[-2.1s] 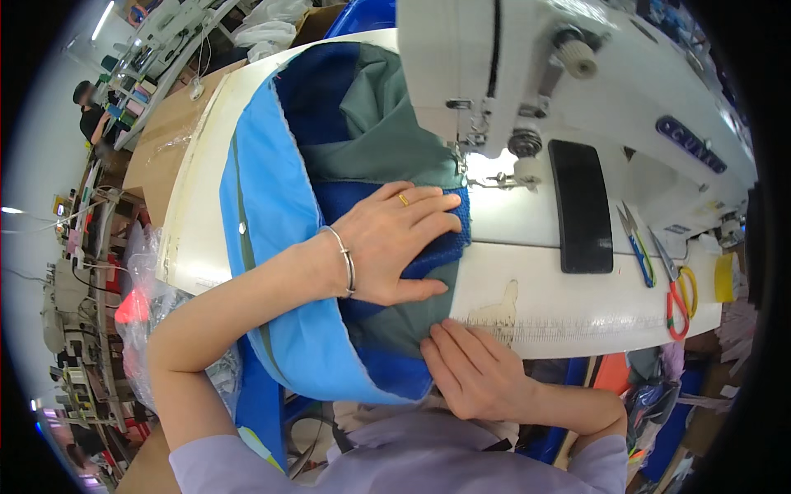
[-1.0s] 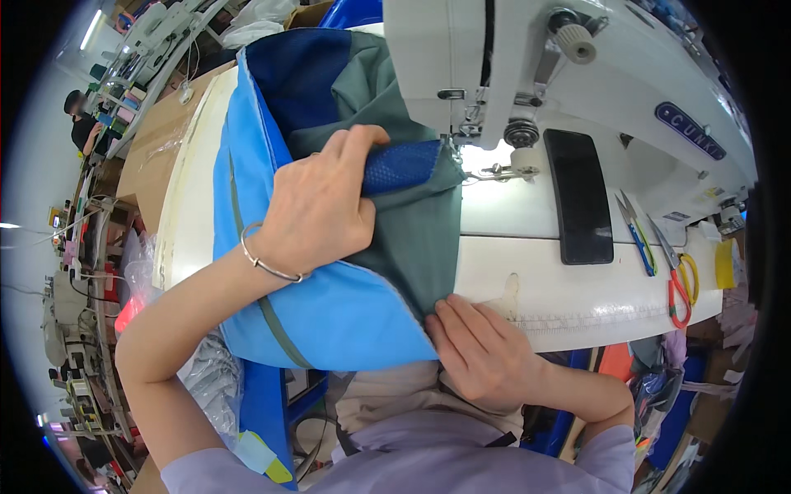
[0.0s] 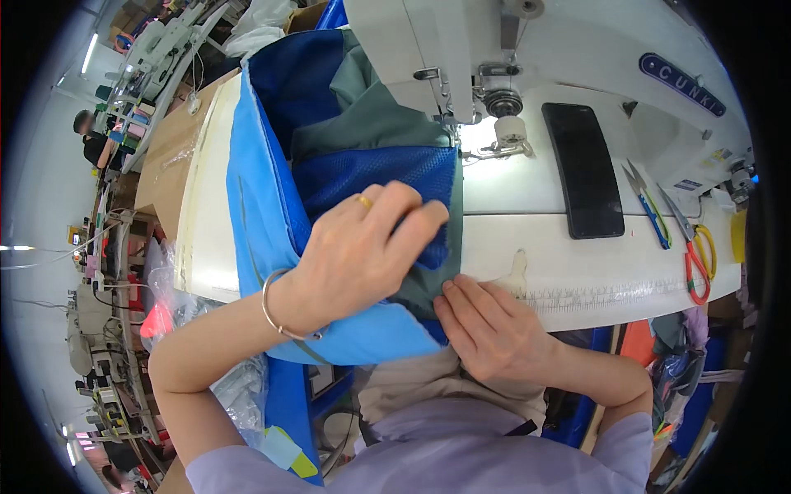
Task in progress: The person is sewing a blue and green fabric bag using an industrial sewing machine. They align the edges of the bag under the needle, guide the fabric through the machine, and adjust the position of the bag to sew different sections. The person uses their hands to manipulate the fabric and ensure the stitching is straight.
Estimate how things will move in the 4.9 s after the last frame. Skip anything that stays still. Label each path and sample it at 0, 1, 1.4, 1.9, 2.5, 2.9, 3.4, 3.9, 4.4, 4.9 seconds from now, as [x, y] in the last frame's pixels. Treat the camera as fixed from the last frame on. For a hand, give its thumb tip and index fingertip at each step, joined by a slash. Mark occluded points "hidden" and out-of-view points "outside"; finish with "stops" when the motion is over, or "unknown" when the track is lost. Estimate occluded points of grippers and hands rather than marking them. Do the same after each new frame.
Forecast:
blue and green fabric bag: [339, 200] [336, 194] [331, 165] [335, 144] [343, 160] [360, 164] [360, 165] [349, 156] [352, 155] [358, 164]
left hand: [390, 249]/[429, 212] [416, 303]/[458, 254] [414, 249]/[463, 205] [414, 208]/[452, 167] [415, 239]/[431, 218] [403, 235]/[418, 212] [389, 268]/[422, 212] [374, 243]/[401, 202] [375, 251]/[416, 209] [400, 275]/[429, 234]
right hand: [460, 327]/[450, 297] [475, 322]/[465, 297] [477, 275]/[465, 248] [468, 247]/[458, 219] [460, 302]/[453, 277] [438, 317]/[435, 269] [449, 287]/[452, 259] [451, 228]/[462, 212] [471, 224]/[476, 219] [466, 288]/[454, 255]

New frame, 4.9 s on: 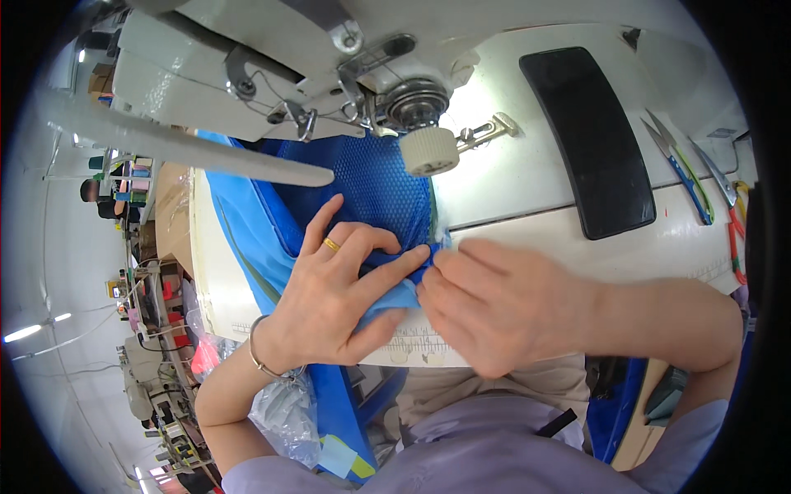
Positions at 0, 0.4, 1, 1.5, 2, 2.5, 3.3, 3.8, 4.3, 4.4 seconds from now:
blue and green fabric bag: [311, 203] [308, 198] [308, 202] [297, 183] [292, 162] [294, 184] [292, 165] [286, 174] stops
left hand: [386, 310]/[413, 257] [362, 267]/[400, 224] [383, 261]/[411, 222] [414, 266]/[433, 222] [410, 222]/[429, 184] [378, 213]/[389, 186] [357, 236]/[366, 208] [353, 240]/[358, 222] [370, 227]/[379, 202] [375, 213]/[384, 192]
right hand: [464, 312]/[442, 280] [446, 330]/[455, 305] [448, 335]/[441, 306] [471, 320]/[448, 296] [458, 277]/[438, 253] [426, 295]/[400, 255] [460, 257]/[450, 238] [465, 200]/[452, 176] [450, 251]/[436, 226] [459, 260]/[443, 235]

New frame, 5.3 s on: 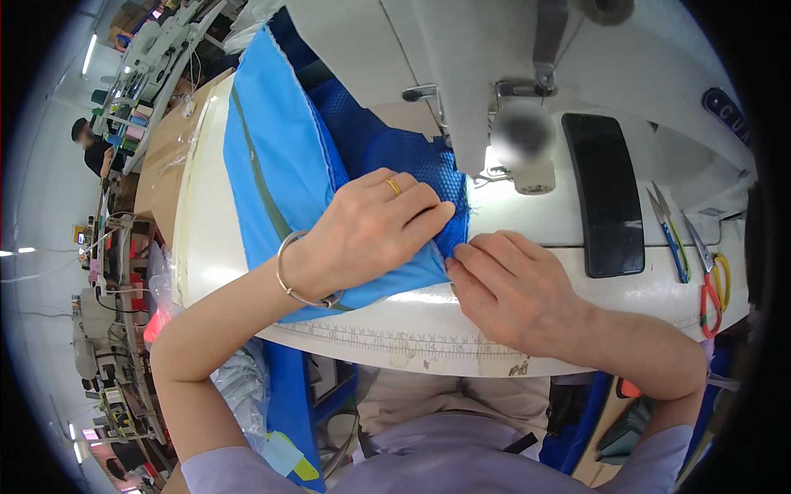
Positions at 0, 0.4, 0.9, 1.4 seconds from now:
blue and green fabric bag: [328, 158] [327, 157] [331, 151] [335, 144]
left hand: [425, 221]/[445, 208] [427, 212]/[451, 196] [429, 232]/[454, 205] [432, 193]/[447, 183]
right hand: [473, 289]/[465, 266] [471, 288]/[463, 265] [479, 288]/[465, 259] [478, 262]/[468, 233]

